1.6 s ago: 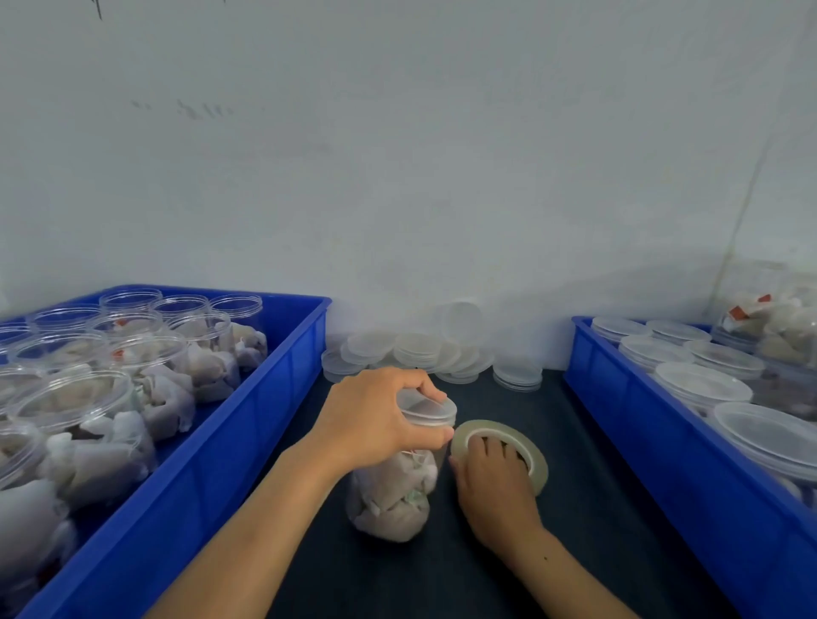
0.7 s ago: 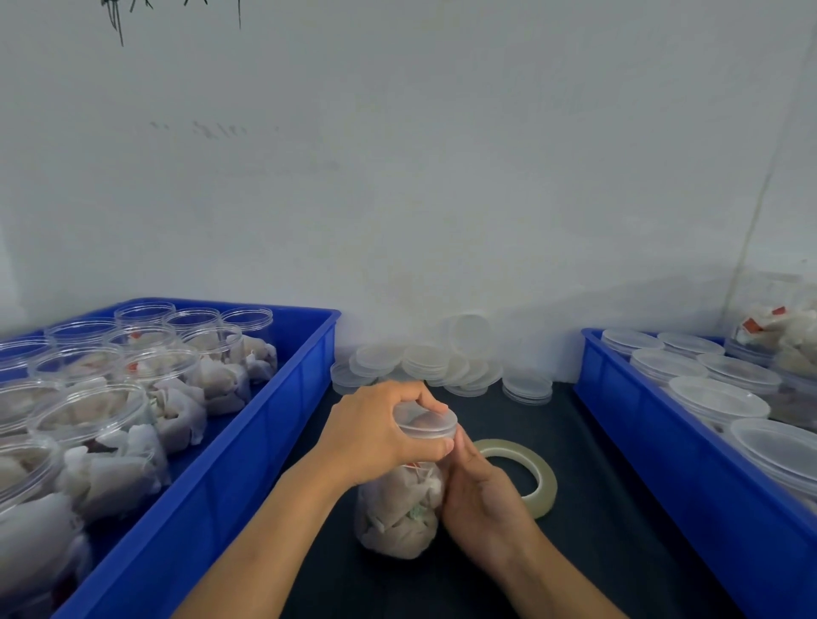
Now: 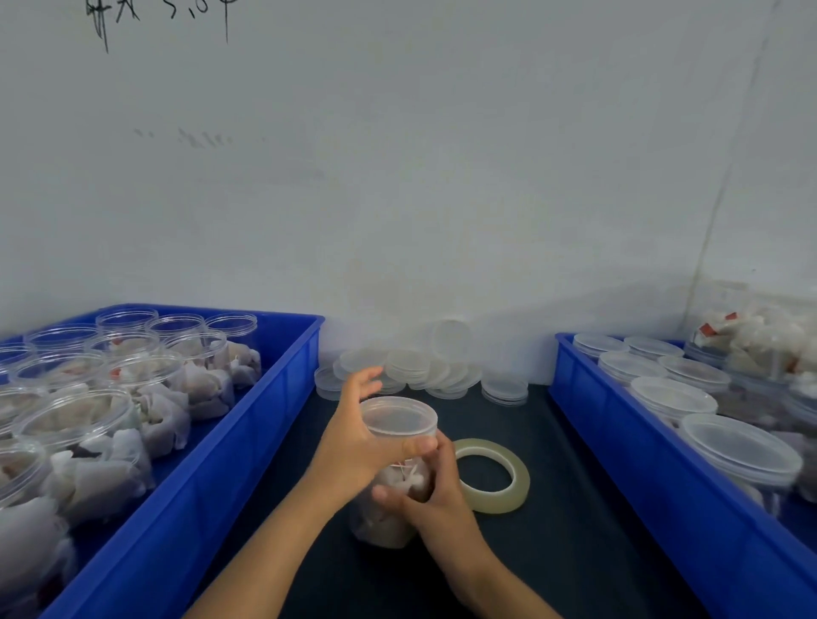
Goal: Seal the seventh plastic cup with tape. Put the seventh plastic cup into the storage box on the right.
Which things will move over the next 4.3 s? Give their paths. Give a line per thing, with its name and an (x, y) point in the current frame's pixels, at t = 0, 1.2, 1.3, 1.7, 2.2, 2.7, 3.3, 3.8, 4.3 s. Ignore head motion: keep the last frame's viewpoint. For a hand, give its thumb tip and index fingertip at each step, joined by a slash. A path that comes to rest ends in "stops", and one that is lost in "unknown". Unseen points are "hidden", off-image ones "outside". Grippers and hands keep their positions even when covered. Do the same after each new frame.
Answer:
clear plastic cup of sachets with lid (seventh): (391, 475) (629, 341) (687, 314) (802, 349) (782, 428) (772, 423) (722, 394) stops
left hand: (440, 447)/(392, 364) (597, 322)/(567, 283) (652, 300)/(616, 267) (776, 352)/(728, 308) (730, 405)/(715, 411) (730, 403)/(715, 401) (525, 400)/(541, 404) (230, 372)/(235, 375) outside
right hand: (369, 507)/(407, 427) (567, 347)/(613, 295) (618, 318)/(676, 269) (749, 373)/(815, 314) (726, 433)/(768, 407) (729, 434)/(762, 422) (546, 370)/(541, 365) (272, 381)/(245, 382) (36, 467)/outside

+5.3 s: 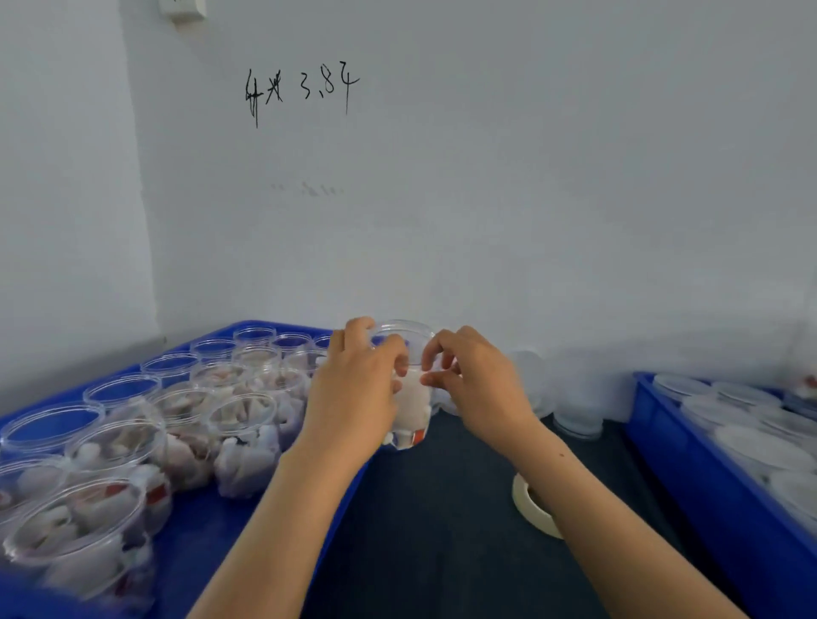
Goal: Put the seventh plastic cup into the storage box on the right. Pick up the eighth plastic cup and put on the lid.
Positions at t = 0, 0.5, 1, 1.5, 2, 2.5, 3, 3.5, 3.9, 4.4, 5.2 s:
clear plastic cup of sachets (eighth): (405, 385) (483, 465) (487, 458) (480, 453) (481, 454) (489, 456) (475, 469) (479, 479) (471, 471) stops
translucent round plastic lid: (578, 419) (578, 419) (578, 419) (580, 417) (578, 413) (569, 461) (551, 476) (525, 449) (522, 452) (523, 449) (516, 446)
left hand: (397, 372)/(400, 358) (500, 476)/(487, 447) (512, 490)/(460, 435) (503, 481)/(459, 424) (505, 484)/(460, 425) (512, 478)/(468, 434) (485, 488)/(457, 446) (481, 496)/(443, 438) (458, 460)/(417, 424) (467, 455)/(476, 461) (456, 462)/(451, 461)
right hand: (423, 374)/(424, 368) (501, 448)/(498, 451) (582, 422)/(589, 408) (562, 424)/(608, 406) (555, 418)/(597, 397) (546, 478)/(590, 438) (544, 499)/(576, 440) (521, 434)/(505, 420) (516, 443)/(510, 418) (512, 449)/(508, 415) (510, 447)/(500, 413)

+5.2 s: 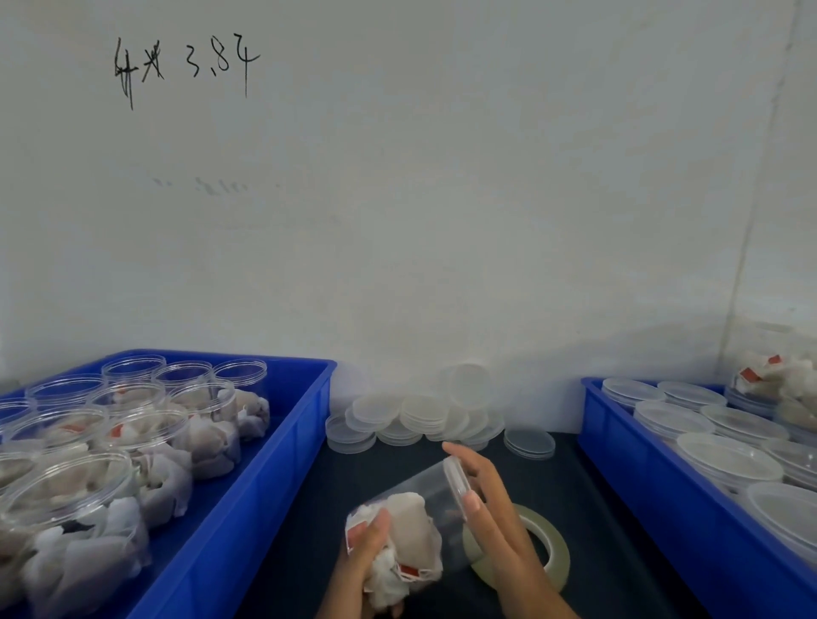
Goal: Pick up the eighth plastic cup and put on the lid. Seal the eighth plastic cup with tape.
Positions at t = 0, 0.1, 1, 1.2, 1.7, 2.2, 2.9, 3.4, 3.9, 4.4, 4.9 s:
clear plastic cup of sachets (eighth): (408, 531) (413, 532) (416, 532) (417, 533) (428, 529) (397, 524) stops
translucent round plastic lid: (461, 493) (468, 496) (472, 501) (472, 500) (449, 490) (395, 471) (387, 471) stops
roll of clear yellowish tape: (518, 549) (518, 549) (518, 549) (518, 549) (518, 549) (515, 551) (501, 564) (501, 557) (483, 575) (505, 587) (518, 580)
left hand: (389, 516)/(386, 512) (392, 518)/(386, 510) (406, 529)/(391, 496) (411, 529)/(393, 497) (465, 612)/(407, 486) (435, 568)/(378, 499) (499, 613)/(483, 545) (483, 589)/(488, 565) (476, 568)/(448, 525) (452, 545)/(462, 546) outside/(518, 561)
right hand: (454, 496)/(440, 449) (459, 492)/(443, 454) (456, 474)/(444, 466) (462, 472)/(447, 466) (419, 491)/(424, 446) (484, 589)/(489, 534) outside/(468, 562) (484, 618)/(471, 552) outside/(455, 563) outside/(509, 610) (516, 577)/(490, 585)

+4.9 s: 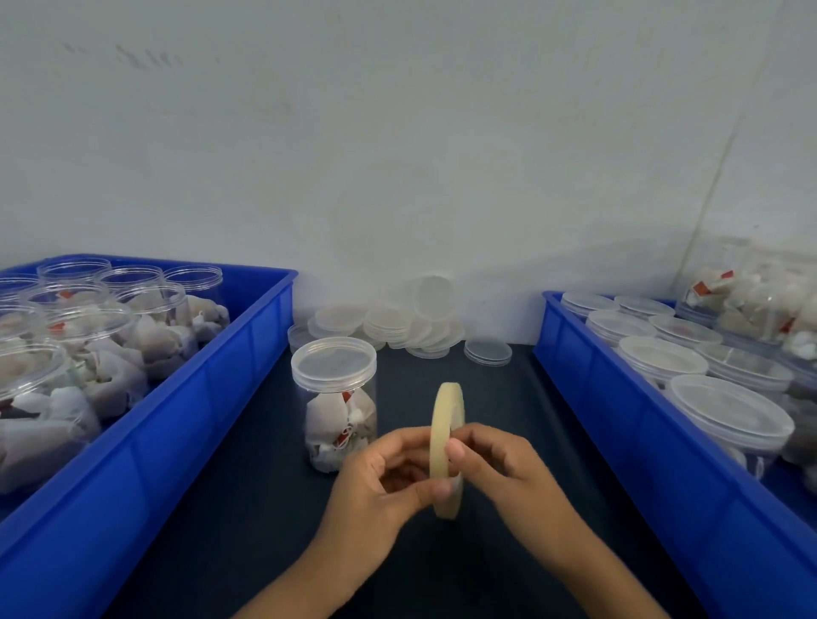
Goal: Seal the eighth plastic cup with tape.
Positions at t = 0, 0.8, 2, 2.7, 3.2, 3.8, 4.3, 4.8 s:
roll of clear yellowish tape: (447, 449) (451, 447) (457, 446) (457, 458) (465, 459) (476, 464) (495, 466) (492, 464)
left hand: (455, 486)/(451, 436) (463, 526)/(466, 481) (432, 467)/(412, 438) (409, 457)/(412, 464) (413, 454)/(414, 456) (394, 440)/(389, 445) (399, 444)/(389, 424) (380, 435)/(310, 367)
right hand: (444, 446)/(424, 456) (470, 433)/(422, 424) (430, 457)/(421, 427) (410, 484)/(405, 432) (424, 466)/(411, 445) (421, 461)/(418, 465) (432, 469)/(426, 486) (424, 454)/(432, 489)

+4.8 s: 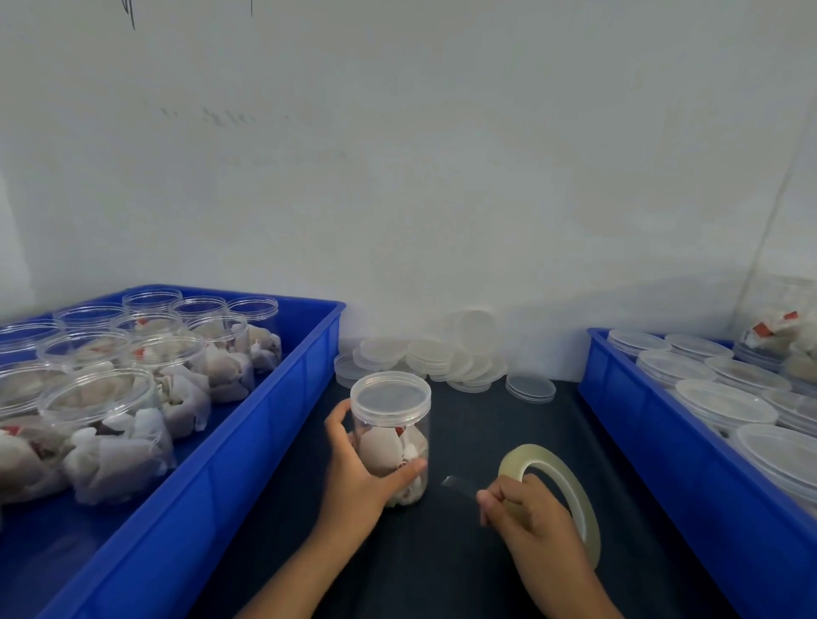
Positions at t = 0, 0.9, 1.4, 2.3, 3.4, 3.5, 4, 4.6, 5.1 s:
clear plastic cup of sachets (eighth): (392, 440) (456, 496) (448, 506) (447, 508) (446, 513) (445, 513) (446, 514) (451, 515) (426, 510)
translucent round plastic lid: (391, 396) (459, 430) (454, 427) (454, 431) (452, 435) (451, 434) (454, 435) (453, 437) (437, 433)
roll of clear yellowish tape: (549, 508) (536, 454) (538, 445) (512, 466) (525, 448) (537, 441) (526, 439) (521, 458) (516, 475)
left hand: (430, 470)/(363, 398) (473, 455)/(457, 408) (442, 430)/(445, 386) (437, 421)/(461, 420) (460, 437)/(465, 427) (459, 436)/(463, 426) (460, 436)/(461, 425) (495, 465)/(428, 400) (474, 461)/(424, 415)
right hand: (475, 493)/(485, 529) (499, 462)/(493, 492) (492, 444)/(495, 480) (487, 430)/(493, 477) (486, 440)/(484, 479) (487, 437)/(494, 478) (493, 439)/(493, 469) (494, 444)/(505, 502) (495, 452)/(491, 412)

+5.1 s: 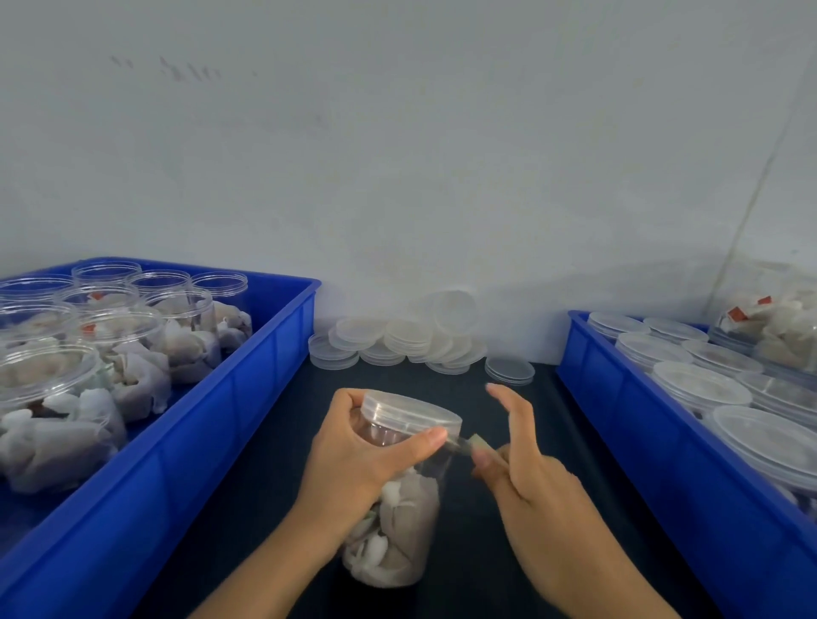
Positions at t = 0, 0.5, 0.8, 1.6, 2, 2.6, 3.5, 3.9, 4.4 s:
clear plastic cup of sachets (eighth): (397, 495) (392, 503) (399, 506) (405, 482) (394, 480) (390, 489) (405, 448) (380, 462) (388, 478)
translucent round plastic lid: (411, 415) (415, 423) (421, 426) (422, 415) (413, 409) (417, 418) (423, 413) (399, 403) (412, 412)
roll of clear yellowish tape: (493, 458) (483, 451) (484, 452) (502, 458) (468, 445) (488, 441) (472, 470) (450, 458) (483, 453)
left hand: (449, 444)/(399, 396) (434, 460)/(402, 404) (435, 460)/(403, 402) (472, 463)/(397, 392) (448, 443)/(396, 388) (436, 450)/(404, 400) (457, 450)/(400, 376) (439, 448)/(384, 382) (432, 453)/(401, 397)
right hand: (471, 434)/(469, 392) (473, 443)/(467, 383) (470, 437)/(461, 390) (451, 457)/(466, 390) (459, 439)/(466, 422) (477, 432)/(461, 402) (452, 455)/(455, 393) (434, 456)/(449, 410) (462, 440)/(455, 388)

